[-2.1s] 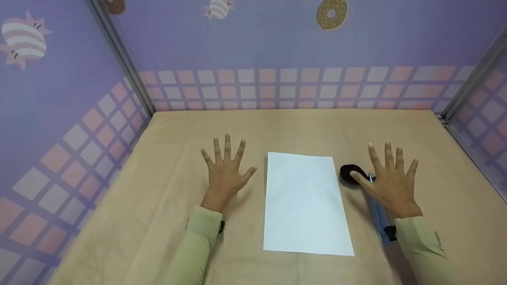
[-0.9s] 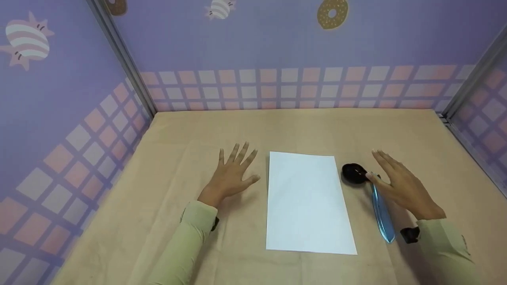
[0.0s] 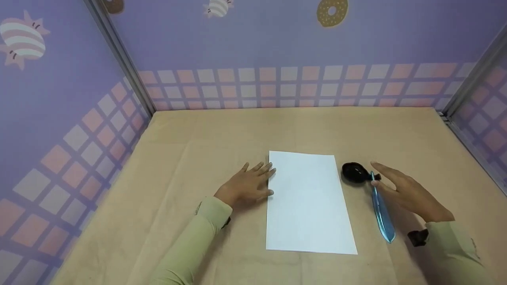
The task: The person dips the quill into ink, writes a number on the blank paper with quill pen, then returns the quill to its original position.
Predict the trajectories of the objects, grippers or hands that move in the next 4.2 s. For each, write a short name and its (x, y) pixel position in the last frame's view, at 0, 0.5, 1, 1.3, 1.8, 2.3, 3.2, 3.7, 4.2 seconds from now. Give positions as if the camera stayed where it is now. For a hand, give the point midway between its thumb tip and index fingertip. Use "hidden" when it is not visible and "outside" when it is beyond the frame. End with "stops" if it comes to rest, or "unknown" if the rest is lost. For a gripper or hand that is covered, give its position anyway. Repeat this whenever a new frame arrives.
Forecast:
blue feather quill pen: (380, 209) (380, 209) (380, 209) (380, 209) (380, 209) (380, 209) (380, 210) (381, 209) (396, 203)
right hand: (370, 171) (369, 173) (371, 172) (374, 176) (376, 184) (371, 186) (369, 188) (371, 186) (376, 183)

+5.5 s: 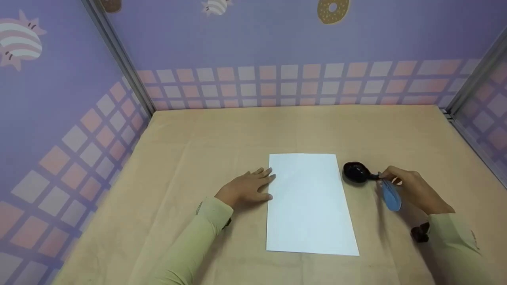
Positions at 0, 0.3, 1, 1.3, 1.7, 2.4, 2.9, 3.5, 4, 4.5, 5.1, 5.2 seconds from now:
blue feather quill pen: (388, 192) (390, 193) (397, 183) (400, 184) (401, 184) (404, 186) (407, 187) (406, 181) (402, 179) (397, 173) (390, 168) (389, 168)
right hand: (379, 182) (378, 182) (378, 176) (377, 176) (377, 174) (376, 173) (373, 173) (368, 171) (365, 169) (362, 168) (357, 166) (357, 167)

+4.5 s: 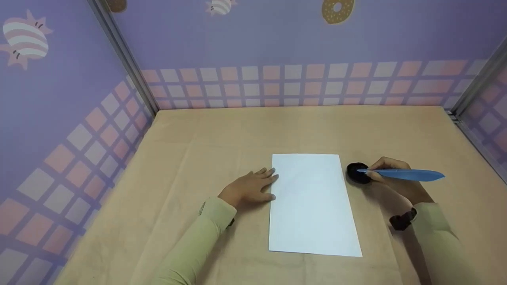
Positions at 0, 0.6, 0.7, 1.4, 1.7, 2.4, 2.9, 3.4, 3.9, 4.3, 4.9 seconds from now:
blue feather quill pen: (401, 174) (394, 169) (393, 169) (388, 167) (387, 167) (388, 165) (388, 164) (381, 161) (369, 158) (360, 158) (353, 160)
right hand: (366, 169) (361, 167) (360, 167) (358, 168) (357, 168) (358, 165) (356, 162) (350, 159) (342, 156) (335, 155) (328, 156)

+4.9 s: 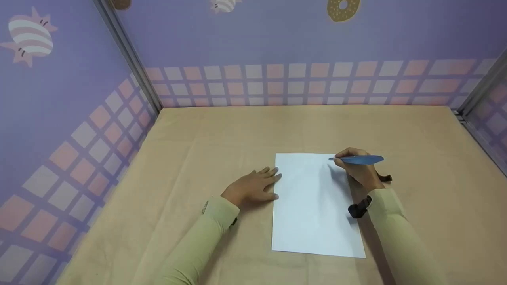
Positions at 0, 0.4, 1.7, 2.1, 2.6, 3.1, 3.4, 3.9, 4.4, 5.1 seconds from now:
blue feather quill pen: (357, 160) (355, 161) (351, 163) (349, 164) (348, 165) (345, 166) (344, 166) (342, 166) stops
right hand: (332, 156) (329, 156) (328, 159) (326, 159) (326, 160) (325, 160) (323, 160) (321, 161) (320, 161) (316, 162)

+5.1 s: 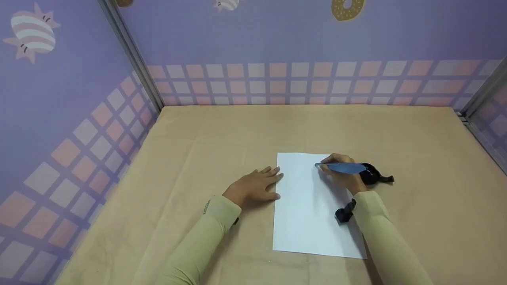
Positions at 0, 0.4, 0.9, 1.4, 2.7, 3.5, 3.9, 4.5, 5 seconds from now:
blue feather quill pen: (341, 167) (340, 168) (338, 168) (335, 169) (333, 172) (331, 173) (330, 175) stops
right hand: (318, 162) (317, 162) (314, 164) (311, 165) (308, 169) (305, 171) (303, 173) (302, 175) (301, 178)

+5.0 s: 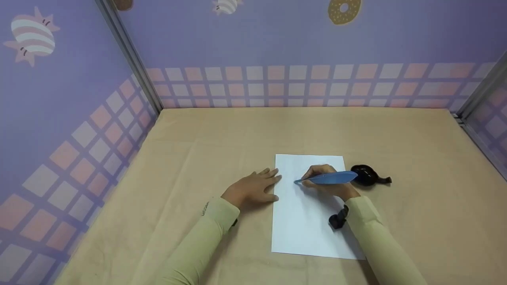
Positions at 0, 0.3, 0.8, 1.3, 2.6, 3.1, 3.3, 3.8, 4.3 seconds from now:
blue feather quill pen: (326, 178) (326, 180) (325, 181) (324, 183) (323, 189) (323, 192) (322, 192) (322, 195) (322, 197)
right hand: (300, 180) (299, 182) (298, 184) (297, 188) (297, 198) (297, 201) (297, 202) (297, 206) (298, 209)

